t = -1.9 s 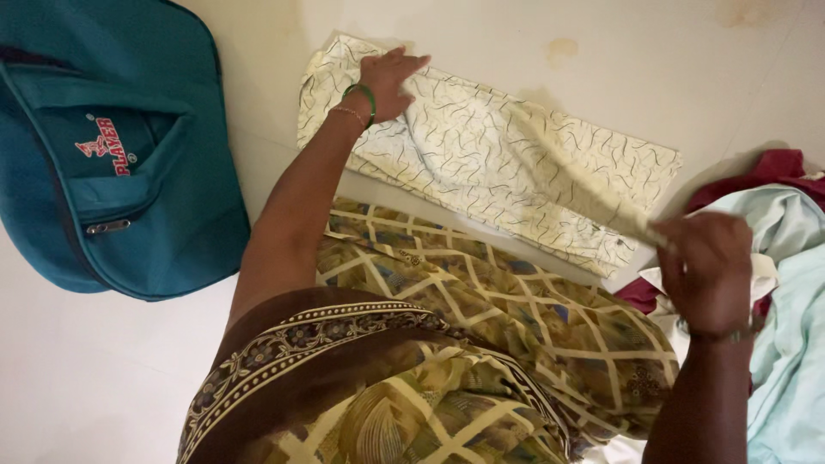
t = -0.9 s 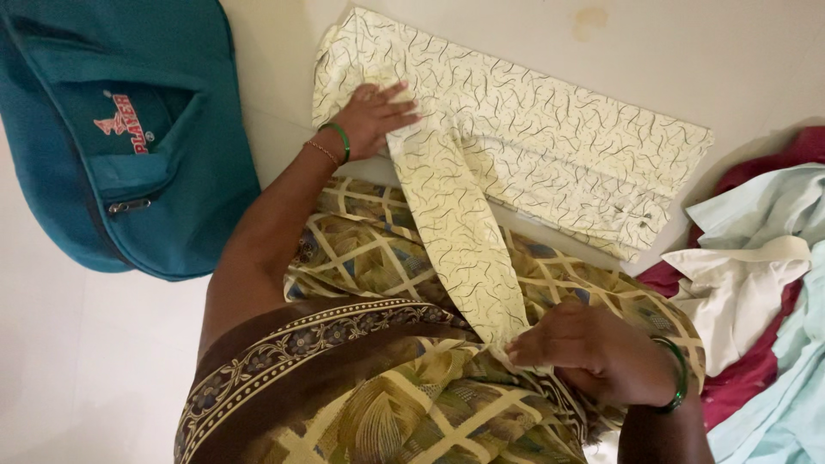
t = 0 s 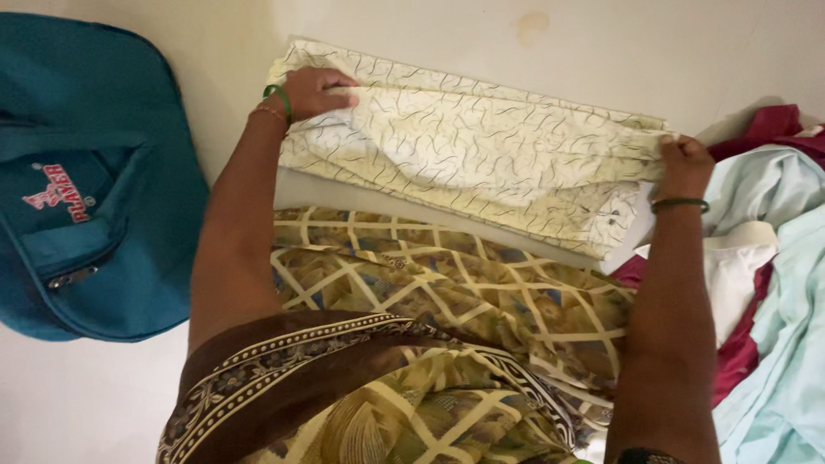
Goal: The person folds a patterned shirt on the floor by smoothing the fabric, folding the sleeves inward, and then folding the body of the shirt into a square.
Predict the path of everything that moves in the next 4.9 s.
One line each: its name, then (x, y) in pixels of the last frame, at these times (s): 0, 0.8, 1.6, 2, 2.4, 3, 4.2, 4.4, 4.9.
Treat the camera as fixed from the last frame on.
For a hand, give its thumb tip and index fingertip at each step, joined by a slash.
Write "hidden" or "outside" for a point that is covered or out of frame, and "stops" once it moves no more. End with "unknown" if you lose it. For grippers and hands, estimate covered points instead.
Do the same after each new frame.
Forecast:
cream patterned shirt: (470, 147) (462, 148) (461, 148) (462, 143) (456, 146) (452, 145) stops
left hand: (353, 101)/(352, 87) (344, 63)/(345, 64) (344, 43)/(344, 24) (451, 136)/(458, 103) (340, 81)/(311, 46) (355, 82)/(347, 58) (345, 76)/(342, 58) (334, 80)/(333, 69) (330, 66)/(332, 64)
right hand: (663, 143)/(662, 143) (659, 132)/(658, 136) (656, 144)/(683, 125) (572, 138)/(600, 110) (558, 147)/(596, 118) (587, 141)/(617, 110) (639, 150)/(637, 130) (639, 145)/(640, 134) (641, 148)/(644, 144)

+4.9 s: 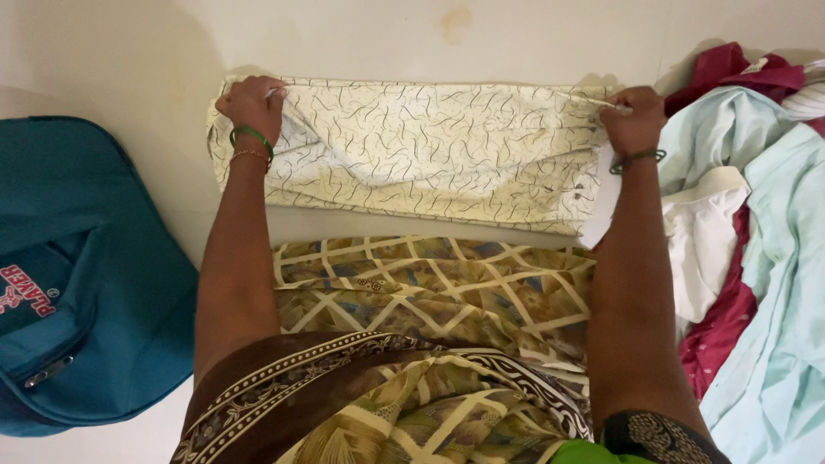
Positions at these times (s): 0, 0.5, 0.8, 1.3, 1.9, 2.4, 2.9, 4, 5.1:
left hand: (282, 94)/(284, 91) (274, 107)/(272, 102) (285, 92)/(286, 89) (288, 90)/(288, 85) (399, 176)/(405, 147) (388, 164)/(395, 160) (376, 165)/(383, 166) (393, 135)/(376, 96) (351, 129)/(325, 91)
right hand: (605, 113)/(607, 108) (623, 142)/(620, 143) (615, 108)/(616, 108) (613, 102)/(617, 95) (596, 113)/(639, 83) (608, 119)/(633, 95) (604, 133)/(624, 96) (491, 144)/(503, 105) (491, 138)/(511, 98)

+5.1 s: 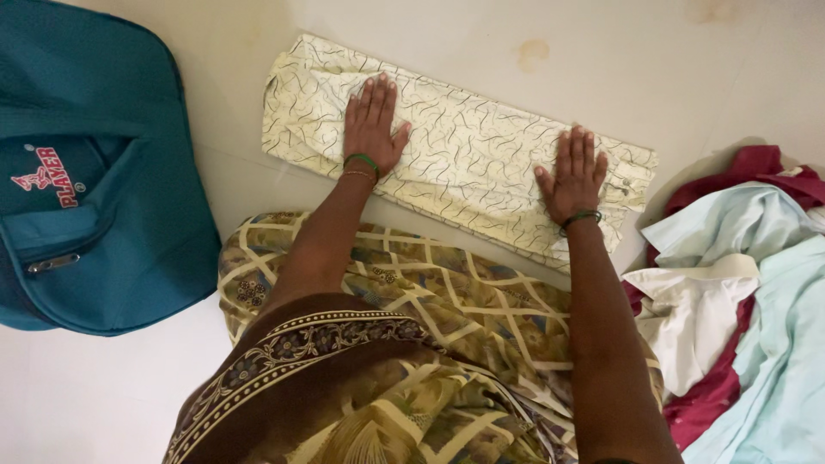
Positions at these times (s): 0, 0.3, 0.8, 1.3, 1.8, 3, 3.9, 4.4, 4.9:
left hand: (407, 123)/(391, 81) (407, 125)/(391, 83) (407, 122)/(389, 82) (407, 121)/(389, 78) (406, 119)/(390, 77) (547, 165)/(548, 121) (445, 117)/(422, 76) (417, 108)/(383, 66) (417, 108)/(379, 66)
right hand: (539, 166)/(566, 132) (538, 146)/(557, 121) (419, 129)/(445, 91) (476, 132)/(508, 93) (540, 140)/(583, 111) (563, 149)/(611, 124) stops

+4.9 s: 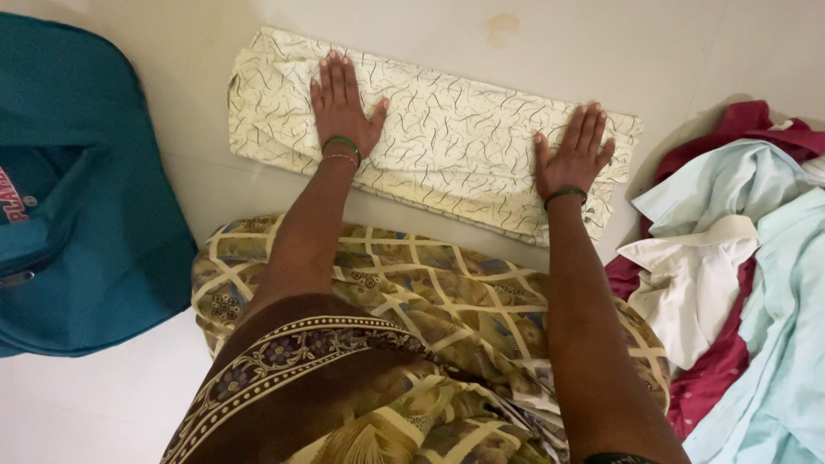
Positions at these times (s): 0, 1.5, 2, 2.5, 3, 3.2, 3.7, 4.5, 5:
right hand: (537, 133)/(585, 107) (392, 120)/(419, 77) (437, 115)/(468, 77) (469, 114)/(503, 77) (504, 121)/(544, 88) (517, 123)/(560, 94) (538, 124)/(588, 101) (547, 127)/(597, 107) (546, 130)/(596, 109)

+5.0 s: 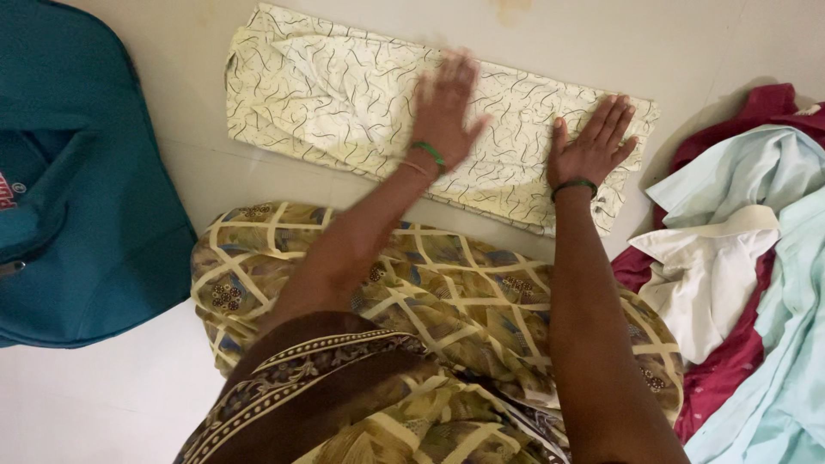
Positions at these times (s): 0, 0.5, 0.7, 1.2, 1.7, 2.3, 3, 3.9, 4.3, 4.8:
cream patterned shirt: (437, 119) (437, 119) (437, 119) (437, 119) (437, 119) (437, 119) (437, 119) (437, 119) (472, 135) (491, 136)
left hand: (486, 111)/(465, 58) (476, 110)/(459, 62) (457, 98)/(435, 51) (407, 64)/(371, 24) unknown
right hand: (559, 119)/(613, 98) (560, 120)/(615, 99) (561, 122)/(616, 100) (564, 121)/(619, 101) (567, 118)/(622, 99) (567, 116)/(622, 96) (569, 120)/(624, 99) (620, 130)/(655, 114) (658, 162)/(659, 153) (634, 163)/(633, 158)

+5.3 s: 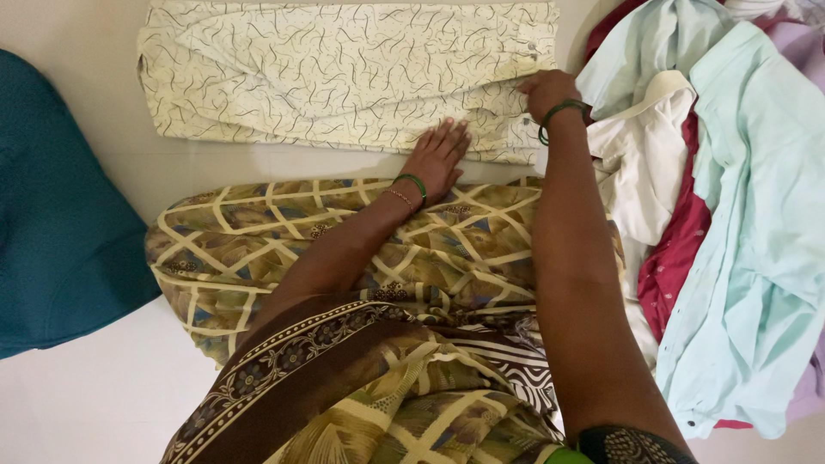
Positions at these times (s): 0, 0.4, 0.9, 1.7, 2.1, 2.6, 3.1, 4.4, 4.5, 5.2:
cream patterned shirt: (351, 77) (350, 76) (347, 79) (339, 83) (300, 94) (296, 89) (278, 87) (286, 82) stops
left hand: (460, 171)/(469, 134) (467, 173)/(482, 139) (500, 169)/(510, 153) (501, 143)/(506, 129) (455, 138)/(450, 126) (341, 150)/(340, 147) (340, 132)/(299, 111) (340, 137)/(328, 114) (340, 139)/(329, 115) (340, 135)/(325, 111)
right hand: (532, 88)/(522, 86) (554, 65)/(560, 56) (531, 58)/(557, 63) (528, 64)/(541, 59) (479, 41)/(491, 20) (322, 46)/(336, 31) (411, 57)/(410, 51) (357, 39)/(350, 4) (357, 37)/(353, 12) (355, 37)/(347, 20)

